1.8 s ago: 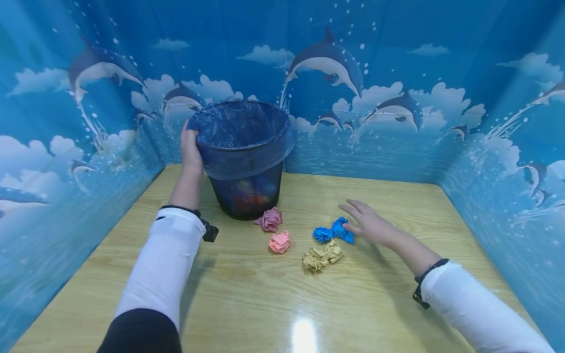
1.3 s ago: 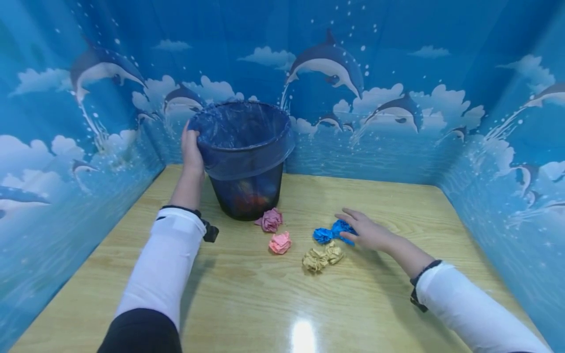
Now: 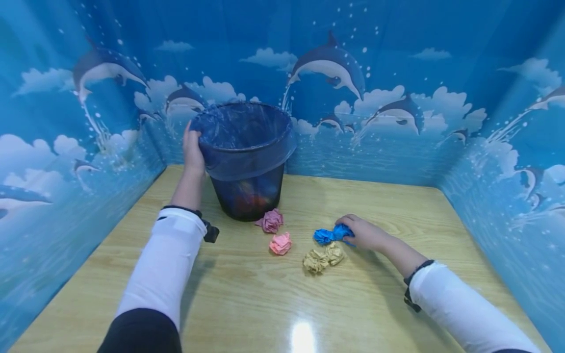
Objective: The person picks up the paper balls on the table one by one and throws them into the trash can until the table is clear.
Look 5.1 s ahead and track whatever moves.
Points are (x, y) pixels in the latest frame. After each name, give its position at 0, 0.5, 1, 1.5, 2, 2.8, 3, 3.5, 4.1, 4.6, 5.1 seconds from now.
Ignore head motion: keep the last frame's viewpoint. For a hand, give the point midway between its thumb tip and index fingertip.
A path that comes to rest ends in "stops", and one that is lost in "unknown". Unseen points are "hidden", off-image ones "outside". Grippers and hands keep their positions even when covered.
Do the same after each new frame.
larger bright blue paper ball: (343, 231) (343, 231) (343, 231) (344, 227) (347, 217) (348, 198) (346, 192) (342, 178) (330, 153) (315, 133) (299, 120)
right hand: (338, 232) (339, 232) (339, 233) (341, 228) (344, 219) (346, 198) (344, 193) (340, 178) (327, 154) (311, 132) (295, 120)

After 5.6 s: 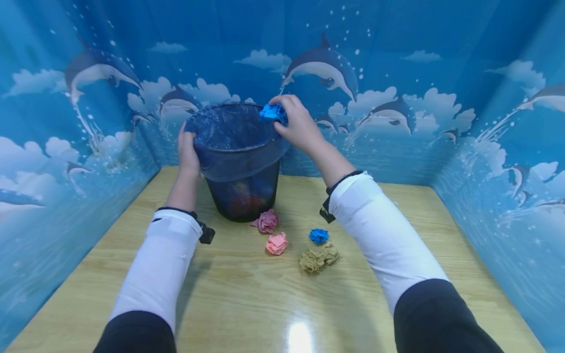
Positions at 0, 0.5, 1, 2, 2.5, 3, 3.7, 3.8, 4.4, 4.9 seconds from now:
larger bright blue paper ball: (273, 113) (259, 111) (251, 117) hidden hidden hidden hidden hidden hidden hidden
right hand: (269, 112) (255, 110) (246, 116) (244, 121) (257, 116) unknown

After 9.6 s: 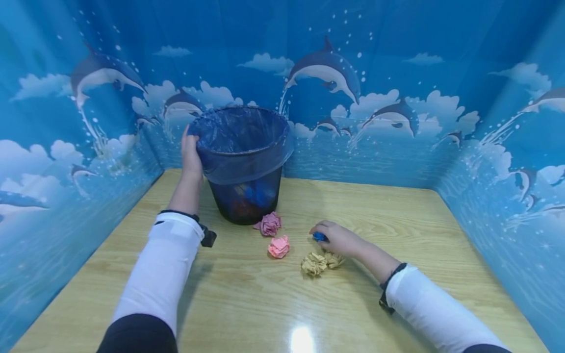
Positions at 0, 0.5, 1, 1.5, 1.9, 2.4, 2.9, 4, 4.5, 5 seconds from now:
smaller bright blue paper ball: (320, 236) (321, 230) (322, 222) (322, 209) (322, 196) (320, 179) (312, 161) (280, 125) (267, 125) (262, 128)
right hand: (313, 238) (314, 232) (314, 224) (314, 212) (314, 198) (311, 181) (303, 164) (270, 127) (256, 127) (252, 129)

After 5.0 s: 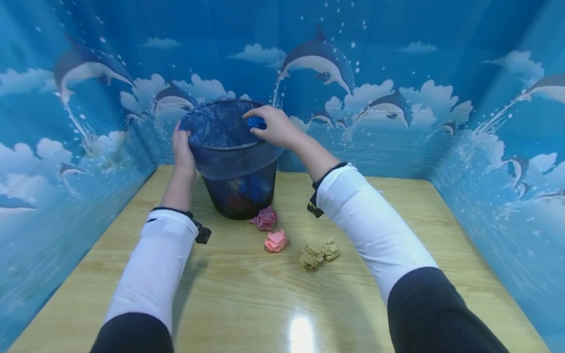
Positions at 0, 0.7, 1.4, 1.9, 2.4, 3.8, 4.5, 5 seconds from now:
right hand: (245, 124) (249, 122) (284, 128) (300, 136) (316, 148) (325, 222) (327, 252) (327, 254)

